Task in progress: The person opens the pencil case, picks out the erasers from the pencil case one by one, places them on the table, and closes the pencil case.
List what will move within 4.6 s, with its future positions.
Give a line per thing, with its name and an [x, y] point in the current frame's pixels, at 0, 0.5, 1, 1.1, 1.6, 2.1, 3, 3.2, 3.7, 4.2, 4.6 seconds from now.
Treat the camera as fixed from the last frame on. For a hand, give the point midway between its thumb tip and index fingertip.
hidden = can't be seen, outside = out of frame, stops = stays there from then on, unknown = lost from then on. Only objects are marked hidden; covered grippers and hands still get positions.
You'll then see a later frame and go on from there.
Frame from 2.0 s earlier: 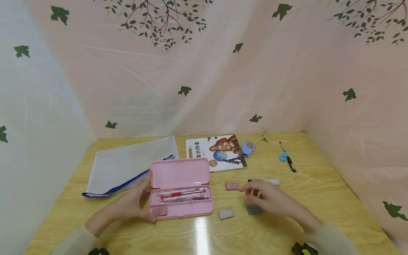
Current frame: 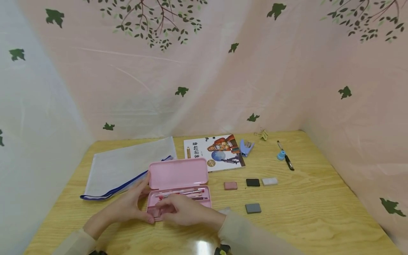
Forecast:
pink eraser: [156, 211] [154, 211] [154, 211] [154, 212] [165, 210] [189, 200] [246, 198] [256, 197] [273, 201] [276, 203] [275, 205]
right hand: [158, 213] [153, 214] [152, 213] [152, 212] [167, 206] [194, 197] [252, 194] [260, 194] [276, 196] stops

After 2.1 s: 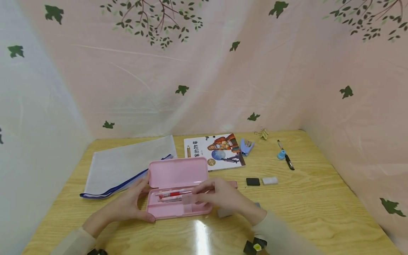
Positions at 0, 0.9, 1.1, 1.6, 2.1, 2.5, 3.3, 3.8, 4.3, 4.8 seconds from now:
pink eraser: [189, 199] [246, 197] [256, 196] [273, 201] [276, 203] [275, 204] [275, 204] [275, 204] hidden hidden
right hand: [194, 196] [253, 194] [261, 193] [276, 195] [278, 199] [278, 197] [257, 182] [225, 173] [208, 174] [209, 174]

